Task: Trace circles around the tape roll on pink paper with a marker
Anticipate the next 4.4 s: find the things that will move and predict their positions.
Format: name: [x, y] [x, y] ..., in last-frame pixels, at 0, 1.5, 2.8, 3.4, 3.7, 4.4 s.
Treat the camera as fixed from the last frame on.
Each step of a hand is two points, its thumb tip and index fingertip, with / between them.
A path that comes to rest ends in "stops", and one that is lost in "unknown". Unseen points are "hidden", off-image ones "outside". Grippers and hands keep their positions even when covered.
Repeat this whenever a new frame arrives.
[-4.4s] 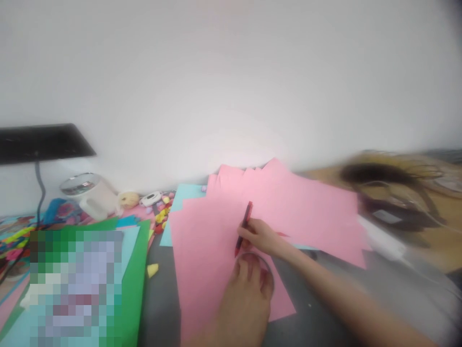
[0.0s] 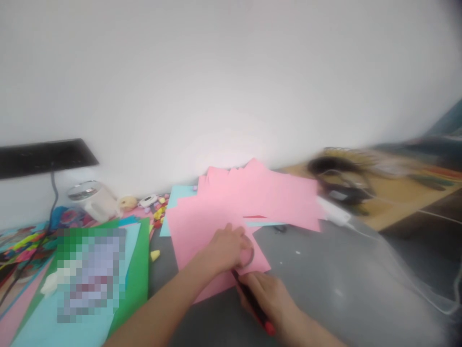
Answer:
red and black marker: [252, 301] [238, 308] [210, 220] [234, 222] [244, 212] [256, 220]
thin clear tape roll: [239, 252] [239, 252] [239, 252] [238, 253] [244, 235] [260, 238]
left hand: [237, 261]/[245, 255] [239, 265]/[248, 254] [249, 269]/[253, 248] [231, 262]/[239, 259] [200, 262]/[204, 249] [198, 276]/[202, 255]
right hand: [246, 285]/[241, 291] [238, 293]/[229, 286] [214, 229]/[217, 225] [239, 236]/[243, 234] [249, 224]/[254, 226] [251, 230]/[248, 228]

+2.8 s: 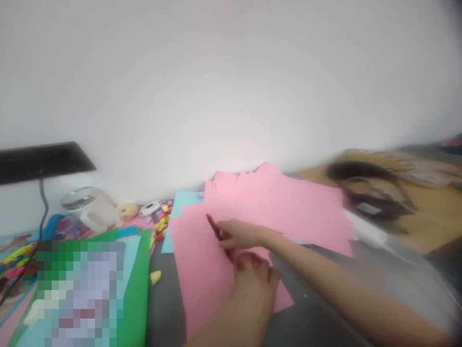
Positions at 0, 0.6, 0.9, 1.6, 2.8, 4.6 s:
red and black marker: [219, 236] [247, 240] [259, 228] [273, 237] [305, 205] hidden
thin clear tape roll: [253, 274] [252, 277] [259, 254] [278, 259] [306, 235] hidden
pink paper sheet: [222, 264] [222, 264] [222, 264] [222, 264] [276, 244] hidden
left hand: [265, 295]/[268, 268] [245, 291]/[253, 286] [207, 287]/[212, 270] [205, 300]/[210, 276] [218, 303]/[214, 275] [192, 250]/[193, 252]
right hand: [224, 247]/[227, 242] [253, 257]/[258, 255] [265, 242]/[272, 246] [268, 250]/[264, 246] [293, 222]/[303, 229] unknown

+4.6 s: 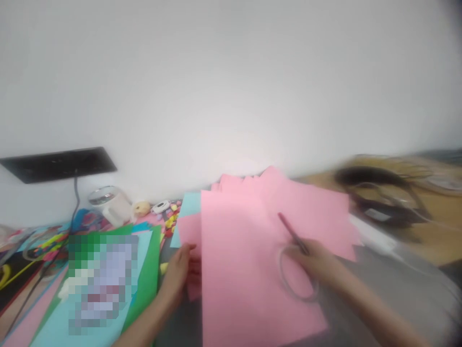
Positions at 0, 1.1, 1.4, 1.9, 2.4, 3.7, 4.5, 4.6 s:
red and black marker: hidden [223, 232] [247, 233] [233, 255] [231, 257] [238, 246] [205, 223] [202, 223]
thin clear tape roll: hidden [215, 264] [216, 268] [207, 260] stops
left hand: [199, 243]/[199, 246] [229, 336]/[232, 308] [210, 298]/[225, 278] [203, 290]/[213, 274] [219, 296]/[221, 274] [207, 270]/[216, 251] stops

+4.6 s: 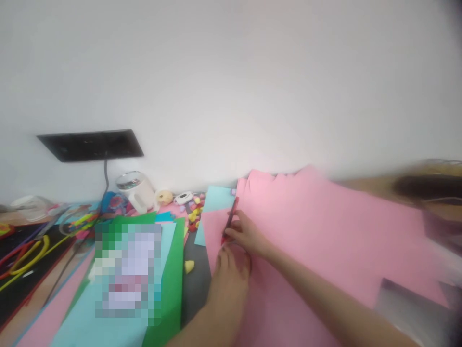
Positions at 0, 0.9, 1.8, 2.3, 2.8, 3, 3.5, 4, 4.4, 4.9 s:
red and black marker: [230, 221] [258, 225] [282, 256] [289, 308] [277, 318] [290, 321] [287, 316] [251, 331] outside [230, 340]
right hand: [228, 230]/[228, 219] [252, 234]/[256, 225] [269, 264]/[267, 269] [274, 293]/[272, 299] [262, 311]/[255, 309] [274, 315]/[263, 312] [278, 312]/[263, 311] [240, 331]/[228, 314] [245, 338]/[229, 327] [235, 322]/[224, 309]

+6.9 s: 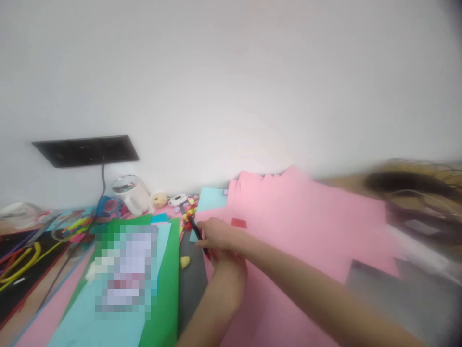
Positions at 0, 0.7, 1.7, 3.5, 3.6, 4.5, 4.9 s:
red and black marker: [199, 234] [270, 212] [311, 241] [274, 210] [270, 211] [282, 214] [313, 227]
thin clear tape roll: hidden [228, 255] [260, 250] [266, 247] stops
right hand: [199, 246]/[202, 240] [260, 212]/[261, 221] [303, 231]/[295, 236] [267, 212]/[271, 213] [264, 213]/[267, 212] [275, 218]/[283, 220] [303, 229]/[307, 228]

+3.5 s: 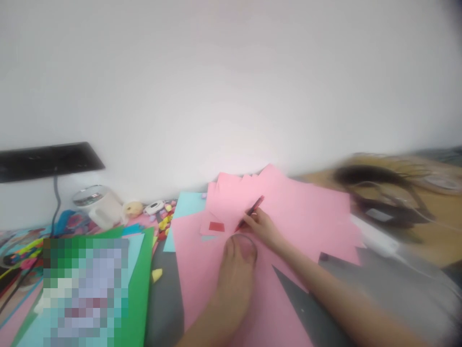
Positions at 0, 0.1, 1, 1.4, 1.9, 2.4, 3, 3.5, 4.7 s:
red and black marker: [250, 213] [246, 214] [258, 216] [284, 228] [281, 234] [282, 268] [289, 281] [270, 299] [211, 242]
right hand: [243, 215]/[246, 216] [240, 216]/[243, 215] [251, 221]/[258, 222] [275, 230]/[279, 229] [269, 239]/[267, 235] [269, 271]/[270, 266] [274, 279]/[271, 278] [258, 291]/[248, 292] [213, 259]/[215, 247]

